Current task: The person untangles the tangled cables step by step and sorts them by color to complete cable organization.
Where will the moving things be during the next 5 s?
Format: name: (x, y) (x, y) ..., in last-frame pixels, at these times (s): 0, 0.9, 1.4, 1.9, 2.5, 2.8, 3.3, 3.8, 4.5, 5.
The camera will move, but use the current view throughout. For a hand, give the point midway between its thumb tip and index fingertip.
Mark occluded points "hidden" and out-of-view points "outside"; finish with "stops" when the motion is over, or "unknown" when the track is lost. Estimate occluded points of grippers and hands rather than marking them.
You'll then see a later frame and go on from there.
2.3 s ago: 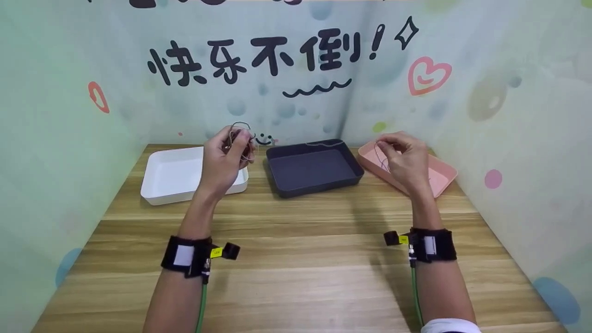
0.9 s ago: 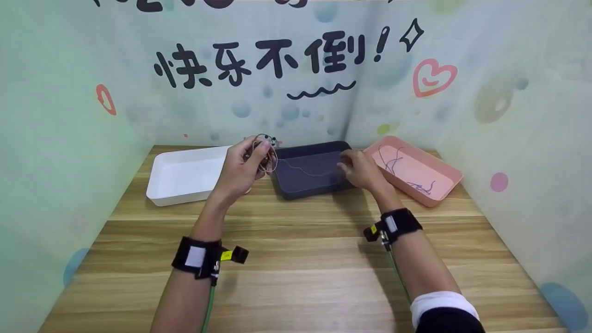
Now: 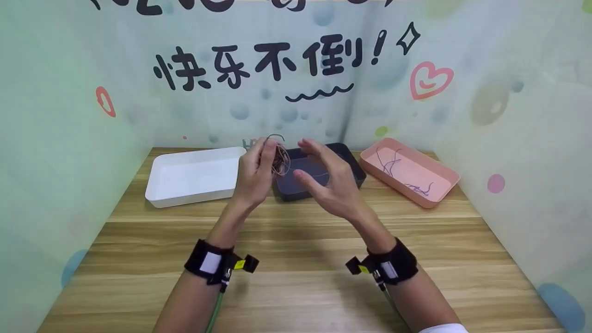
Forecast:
tangled cable bundle: (278, 156) (289, 162) (282, 159) (281, 159) (277, 164) (272, 165) (257, 158) (258, 157) (260, 159) (262, 161)
thin white cable: hidden (299, 164) (306, 163) (317, 159) (322, 156) (330, 150) (345, 147) (346, 151) (313, 167) (310, 171)
left hand: (276, 141) (288, 147) (288, 149) (288, 151) (286, 157) (283, 159) (269, 151) stops
right hand: (298, 149) (300, 159) (313, 152) (316, 154) (329, 152) (342, 145) (360, 141) (349, 145) (315, 161) (328, 155)

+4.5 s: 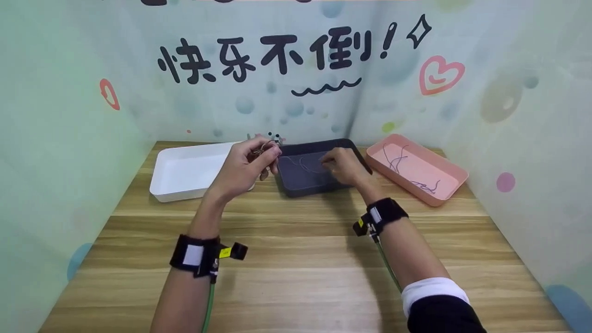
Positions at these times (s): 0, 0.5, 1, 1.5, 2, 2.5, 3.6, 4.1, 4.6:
tangled cable bundle: (266, 154) (268, 157) (281, 160) (288, 163) (293, 164) (287, 163) (291, 168) (288, 168) (275, 162)
thin white cable: hidden hidden hidden hidden (292, 172) (303, 164) (315, 149) (316, 149) (325, 146)
left hand: (277, 147) (277, 143) (283, 137) (286, 141) (292, 142) (292, 148) (298, 159) (295, 155) (283, 147)
right hand: (320, 157) (334, 151) (315, 147) (289, 173) (293, 172) (308, 163) (326, 147) (327, 147) (333, 146)

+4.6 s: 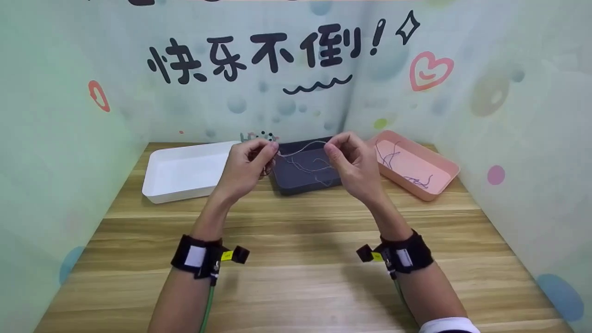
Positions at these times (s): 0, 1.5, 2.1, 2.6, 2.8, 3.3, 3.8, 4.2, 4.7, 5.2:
tangled cable bundle: (267, 159) (241, 152) (256, 152) (274, 164) (277, 169) (283, 174) (280, 173) (284, 177) (278, 175) (284, 176)
thin white cable: (317, 142) (308, 160) (304, 159) hidden hidden hidden hidden hidden hidden hidden
thin white cable: hidden hidden hidden hidden hidden (289, 177) (294, 169) (301, 164) (306, 159) (313, 155)
left hand: (275, 144) (247, 127) (256, 131) (289, 161) (293, 170) (301, 176) (298, 172) (297, 172) (292, 169) (290, 172)
right hand: (325, 142) (315, 150) (311, 140) (306, 133) (300, 143) (292, 170) (305, 162) (312, 153) (316, 149) (331, 140)

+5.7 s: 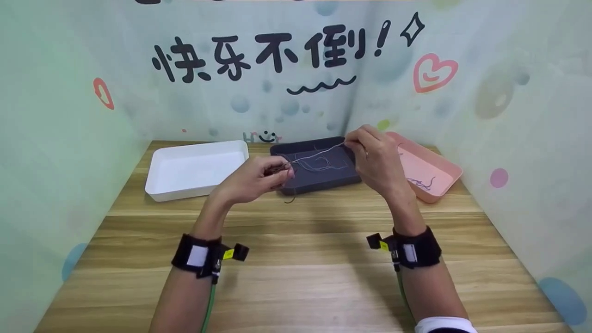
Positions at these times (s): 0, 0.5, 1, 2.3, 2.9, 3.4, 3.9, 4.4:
tangled cable bundle: (283, 173) (282, 173) (285, 177) (286, 177) (282, 172) (279, 170) (275, 165) (271, 161)
thin white cable: (318, 154) (322, 149) (323, 150) (325, 150) (327, 142) stops
left hand: (290, 171) (289, 173) (290, 180) (289, 180) (289, 165) (284, 163) (279, 161) (276, 157)
right hand: (345, 135) (354, 127) (356, 124) (360, 119) (365, 120) (368, 119) (373, 116) (377, 115)

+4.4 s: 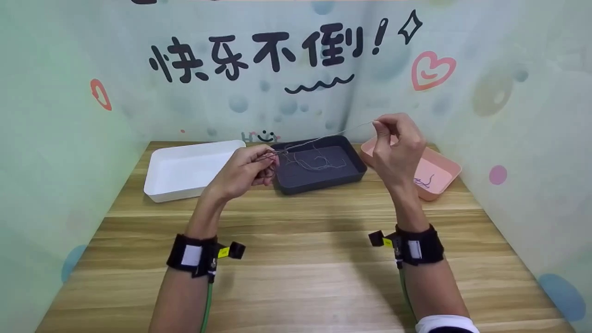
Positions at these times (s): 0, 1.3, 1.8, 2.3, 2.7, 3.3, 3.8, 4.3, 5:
tangled cable bundle: (269, 161) (273, 158) (283, 167) (287, 169) (288, 168) (286, 161) (295, 164) (289, 163) (259, 147)
thin white cable: (326, 137) (310, 147) (315, 152) (309, 161) (307, 160) (308, 145) (313, 147) (312, 144) (316, 143)
left hand: (274, 157) (278, 154) (287, 164) (292, 168) (293, 163) (291, 153) (299, 158) (294, 157) (275, 146)
right hand: (375, 113) (329, 140) (328, 142) (317, 154) (312, 154) (310, 152) (309, 153) (317, 148) (337, 133)

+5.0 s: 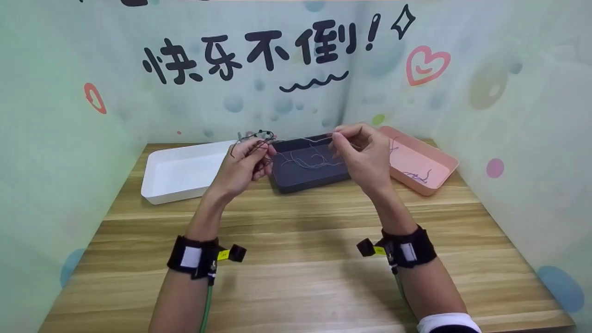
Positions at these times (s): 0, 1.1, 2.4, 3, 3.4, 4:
tangled cable bundle: (253, 146) (248, 144) (222, 144) (231, 146) (242, 148) (274, 163)
thin white cable: (310, 141) (296, 150) (335, 148) (318, 158) (311, 160) hidden
left hand: (269, 145) (263, 145) (224, 140) (233, 141) (243, 142) (279, 155)
right hand: (331, 130) (322, 146) (349, 128) (323, 149) (329, 151) (286, 149)

